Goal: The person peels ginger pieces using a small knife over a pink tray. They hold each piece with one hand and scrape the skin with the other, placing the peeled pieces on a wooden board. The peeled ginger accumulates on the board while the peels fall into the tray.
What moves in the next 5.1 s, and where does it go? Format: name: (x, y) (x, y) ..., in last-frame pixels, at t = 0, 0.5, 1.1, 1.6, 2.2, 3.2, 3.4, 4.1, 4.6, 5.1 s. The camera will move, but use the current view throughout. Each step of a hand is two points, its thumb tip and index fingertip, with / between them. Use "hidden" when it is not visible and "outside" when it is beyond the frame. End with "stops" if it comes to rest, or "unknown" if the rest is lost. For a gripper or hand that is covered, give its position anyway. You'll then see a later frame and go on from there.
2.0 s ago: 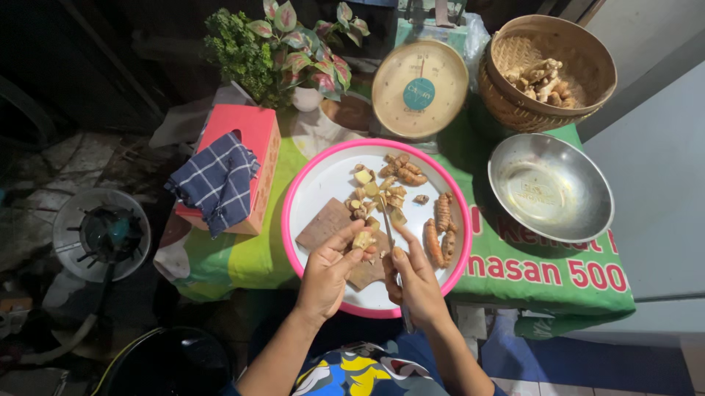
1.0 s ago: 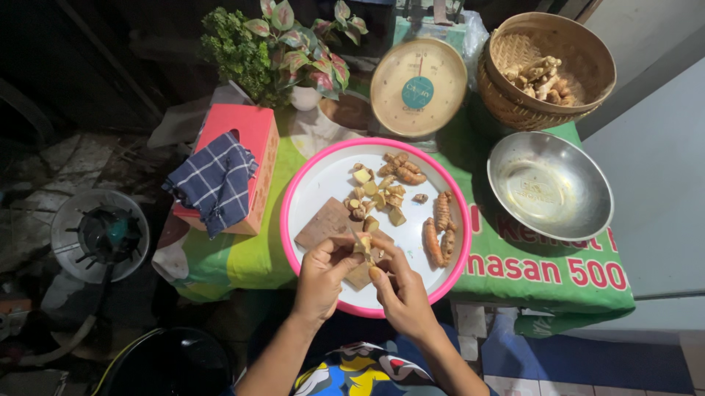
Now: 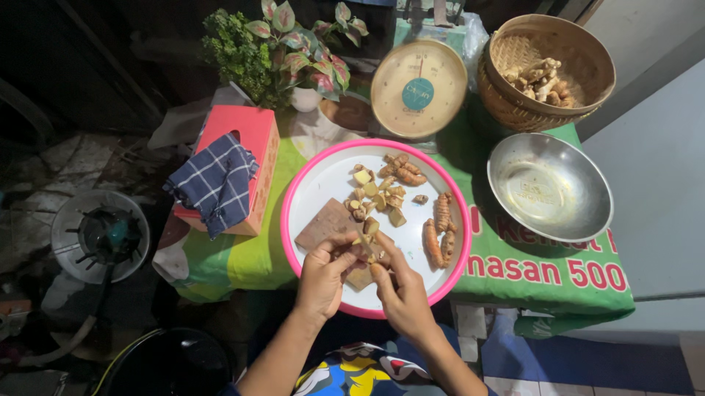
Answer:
small paring knife: (372, 261) (373, 258) (383, 276) (371, 269) (373, 268) (369, 262) (368, 264) (368, 262) (387, 269) (367, 265)
left hand: (355, 249)/(356, 236) (362, 254)/(362, 244) (355, 254)/(356, 243) (349, 262)/(348, 229) (351, 255)/(354, 233) (350, 251)/(352, 232) (352, 255)/(355, 238) (358, 255)/(359, 245) (360, 254)/(361, 239) (353, 253)/(353, 236)
right hand: (376, 272)/(380, 235) (374, 267)/(373, 243) (391, 261)/(378, 247) (369, 280)/(373, 245) (370, 278)/(366, 247) (375, 276)/(380, 240) (369, 276)/(368, 240) (368, 273)/(367, 244) (393, 256)/(382, 241) (368, 277)/(367, 241)

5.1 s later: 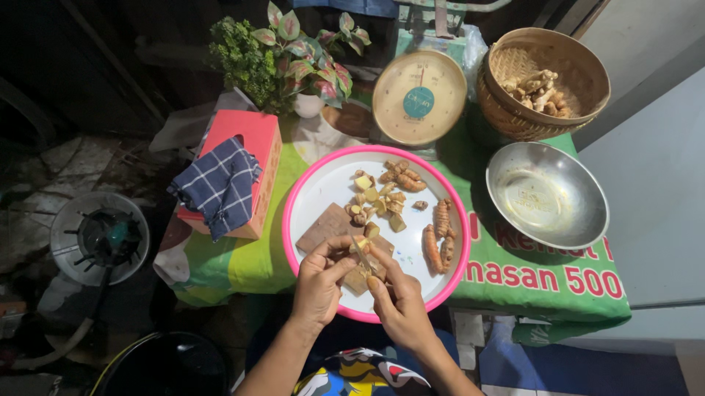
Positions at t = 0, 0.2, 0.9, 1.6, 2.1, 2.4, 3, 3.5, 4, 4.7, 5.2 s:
small paring knife: (369, 270) (370, 269) (370, 266) (392, 270) (374, 269) (371, 260) (371, 267) (384, 283) (382, 285) (384, 278) (385, 278)
right hand: (370, 281)/(369, 245) (369, 280)/(366, 246) (371, 270)/(368, 245) (391, 254)/(380, 247) (372, 279)/(370, 242) (372, 269)/(370, 243) (375, 275)/(371, 249) (386, 269)/(376, 243) (383, 274)/(373, 249) (387, 267)/(372, 252) (386, 269)/(372, 251)

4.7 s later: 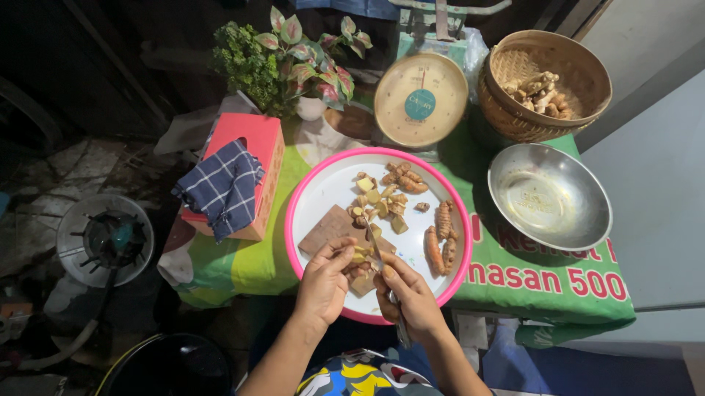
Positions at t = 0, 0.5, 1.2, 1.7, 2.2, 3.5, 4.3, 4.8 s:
small paring knife: (384, 280) (385, 280) (378, 284) (378, 287) (382, 288) (394, 280) (391, 270) (405, 259)
small ginger chunk: (359, 255) (364, 258) (360, 259) (359, 256) (358, 261) (333, 245) (332, 231) (332, 231)
left hand: (348, 250)/(352, 243) (356, 257)/(361, 251) (350, 253)/(357, 252) (350, 249)/(356, 253) (349, 248)/(355, 253) (333, 246)/(330, 234) (365, 271)/(364, 253) (379, 241)/(383, 231)
right hand: (387, 269)/(372, 255) (386, 271)/(373, 254) (377, 277)/(368, 254) (376, 273)/(365, 255) (380, 270)/(368, 254) (398, 265)/(388, 247) (398, 272)/(399, 244) (402, 266)/(408, 236)

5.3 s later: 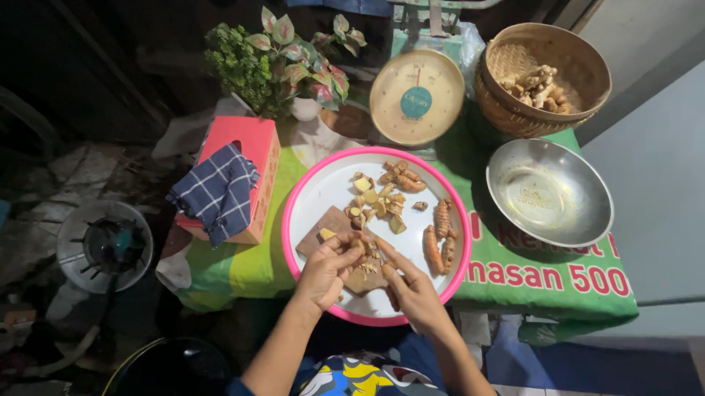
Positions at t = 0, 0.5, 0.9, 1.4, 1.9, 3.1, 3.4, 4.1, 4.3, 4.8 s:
small paring knife: (386, 275) (372, 274) (372, 275) (370, 272) stops
small ginger chunk: (358, 245) (360, 245) (359, 247) (359, 249) (360, 249) (360, 253) (364, 259) (365, 252) (359, 249) (358, 251)
left hand: (355, 249)/(358, 237) (351, 260)/(359, 238) (352, 253)/(354, 243) (349, 259)/(349, 244) (349, 259)/(351, 246) (352, 261)/(356, 249) (358, 261)/(362, 252) (353, 256)/(353, 242) (350, 259)/(352, 244) (350, 263)/(352, 246)
right hand: (385, 269)/(378, 243) (374, 285)/(374, 246) (370, 285)/(368, 249) (370, 283)/(369, 252) (371, 283)/(368, 249) (373, 283)/(368, 252) (378, 275)/(369, 257) (376, 279)/(381, 250) (369, 284)/(368, 247) (368, 282)/(365, 255)

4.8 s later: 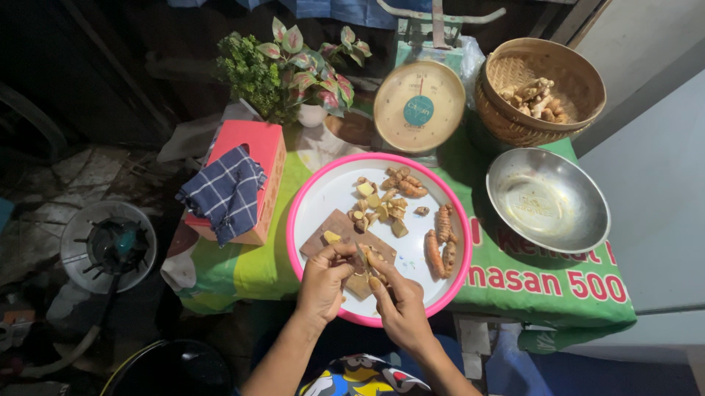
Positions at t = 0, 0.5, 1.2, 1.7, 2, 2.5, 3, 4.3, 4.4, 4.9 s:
small paring knife: (370, 272) (369, 271) (374, 270) (382, 289) (370, 275) (370, 277) (372, 268) stops
right hand: (372, 283)/(370, 256) (374, 282)/(371, 255) (381, 275)/(374, 259) (385, 276)/(377, 251) (373, 285)/(373, 248) (373, 283)/(372, 250) (374, 274)/(375, 252) (370, 284)/(370, 250) (369, 285)/(368, 254) (370, 277)/(369, 260)

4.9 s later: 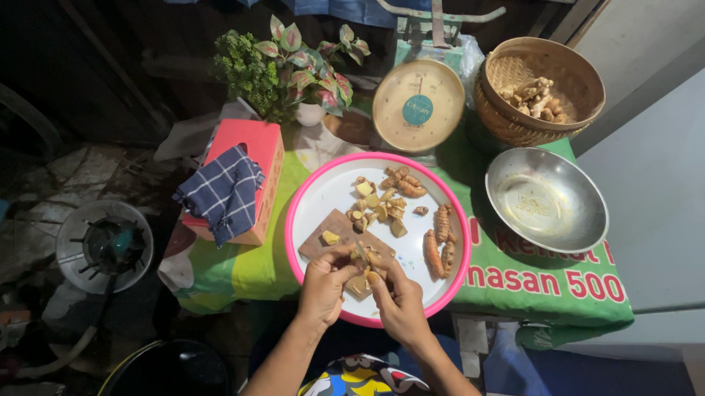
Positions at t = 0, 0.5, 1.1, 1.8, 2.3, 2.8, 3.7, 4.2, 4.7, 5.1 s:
small paring knife: (368, 270) (379, 286) (371, 274) (374, 270) (387, 270) (373, 277) (370, 273) (384, 286) (391, 287) (376, 275)
left hand: (359, 263)/(359, 247) (357, 260)/(365, 245) (363, 267)/(369, 250) (365, 266)/(374, 253) (360, 262)/(365, 245) (355, 267)/(363, 246) (360, 265)/(367, 251) (365, 267)/(371, 253) (355, 263)/(361, 243) (365, 273)/(368, 256)
right hand: (370, 276)/(369, 259) (380, 282)/(374, 254) (375, 282)/(370, 259) (381, 274)/(373, 255) (391, 271)/(377, 259) (374, 288)/(369, 254) (374, 282)/(370, 255) (383, 269)/(374, 258) (392, 269)/(382, 262) (376, 285)/(371, 255)

